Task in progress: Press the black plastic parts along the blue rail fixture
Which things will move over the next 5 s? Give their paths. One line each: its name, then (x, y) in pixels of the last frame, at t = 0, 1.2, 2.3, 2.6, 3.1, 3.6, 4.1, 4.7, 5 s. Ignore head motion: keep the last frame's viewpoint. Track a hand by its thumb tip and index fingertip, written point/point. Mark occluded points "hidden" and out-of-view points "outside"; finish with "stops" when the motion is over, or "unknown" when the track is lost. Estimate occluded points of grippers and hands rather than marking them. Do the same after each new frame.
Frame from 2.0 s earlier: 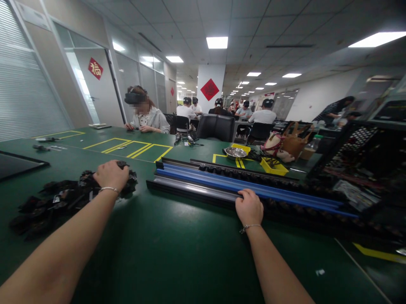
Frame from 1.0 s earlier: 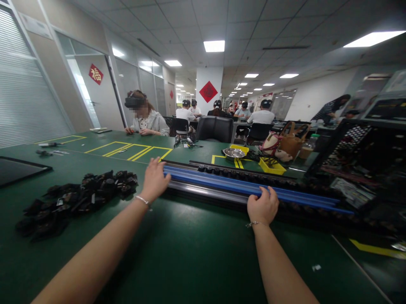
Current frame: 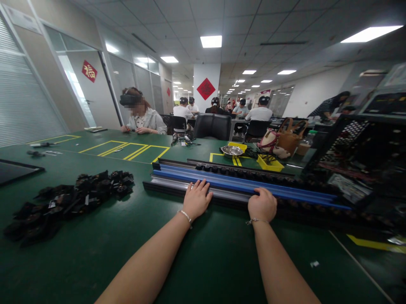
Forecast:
right hand: (258, 197)/(254, 190) (254, 197)/(249, 189) (249, 195)/(244, 190) (249, 196)/(247, 188) (250, 195)/(252, 189) (245, 194)/(245, 189) (243, 194)/(243, 189) stops

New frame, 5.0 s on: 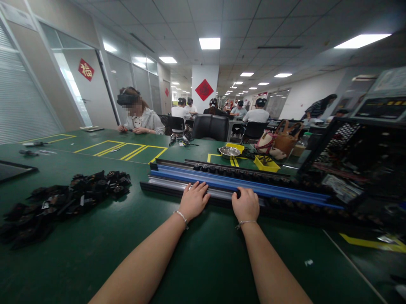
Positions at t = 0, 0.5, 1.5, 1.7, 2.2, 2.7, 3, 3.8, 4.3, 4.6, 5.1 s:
small black plastic part: (238, 193) (235, 193) (234, 193) (233, 193) (232, 193) (231, 193) (230, 193) (228, 192) (225, 192) stops
left hand: (209, 194)/(209, 186) (209, 194)/(209, 186) (212, 198)/(213, 189) (213, 201)/(214, 189) (212, 203)/(215, 190) (212, 204)/(216, 191) (211, 206)/(217, 193) (211, 208)/(222, 196) stops
right hand: (237, 193)/(238, 188) (234, 192)/(235, 187) (231, 192)/(234, 186) (230, 191)/(233, 186) (230, 191)/(232, 187) (228, 191)/(230, 187) (230, 190)/(230, 186) (232, 191)/(229, 187) (230, 192)/(227, 188) stops

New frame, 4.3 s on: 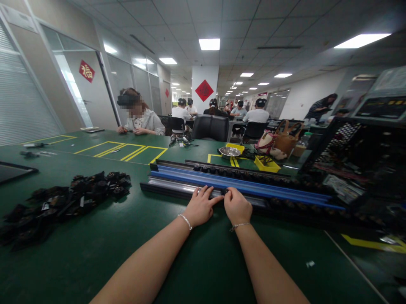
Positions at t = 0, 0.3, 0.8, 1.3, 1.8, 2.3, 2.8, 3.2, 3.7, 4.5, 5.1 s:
small black plastic part: (226, 193) (224, 193) (223, 193) (221, 192) (217, 192) (217, 192) (218, 191) (218, 191) (216, 191) (215, 191) (212, 191)
right hand: (231, 193)/(227, 189) (229, 193)/(226, 189) (228, 193)/(225, 189) (223, 193)/(222, 188) (220, 195)/(218, 186) (221, 194)/(218, 187) (225, 194)/(222, 185) (225, 194)/(221, 186) (227, 194)/(225, 190) stops

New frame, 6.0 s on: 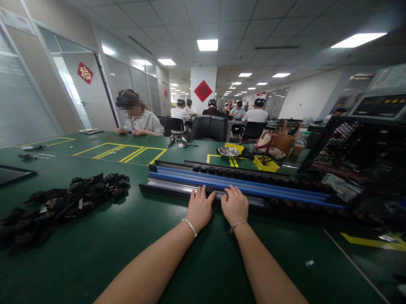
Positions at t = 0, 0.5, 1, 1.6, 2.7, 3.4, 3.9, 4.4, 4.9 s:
small black plastic part: (209, 191) (205, 190) (203, 190) (202, 189) (198, 189) (195, 187) (194, 187) (192, 186) (190, 186)
left hand: (211, 206)/(215, 192) (209, 205)/(211, 191) (206, 202)/(210, 191) (207, 200)/(208, 190) (203, 198)/(204, 191) (199, 197)/(201, 191) (198, 198)/(200, 191) (196, 196)/(199, 191) (193, 196)/(196, 191)

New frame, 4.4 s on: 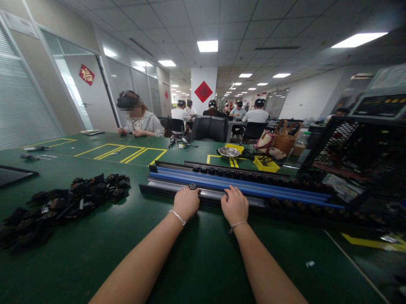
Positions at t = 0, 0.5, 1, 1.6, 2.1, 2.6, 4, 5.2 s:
small black plastic part: (192, 187) (190, 187) (190, 186) (189, 186) (186, 186) (186, 186) (183, 185) (180, 185)
left hand: (196, 197)/(199, 191) (193, 196)/(196, 191) (191, 202)/(196, 187) (190, 203)/(194, 186) (189, 203)/(192, 186) (188, 202)/(191, 186) (187, 200)/(189, 185) (183, 199)/(185, 184)

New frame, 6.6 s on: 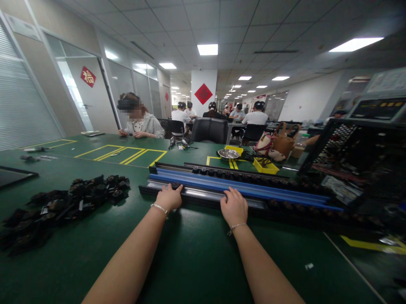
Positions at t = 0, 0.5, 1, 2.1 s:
small black plastic part: (175, 186) (173, 186) (172, 185) (166, 184)
left hand: (179, 198)/(181, 185) (177, 197)/(179, 185) (176, 199)/(177, 185) (171, 196)/(172, 184)

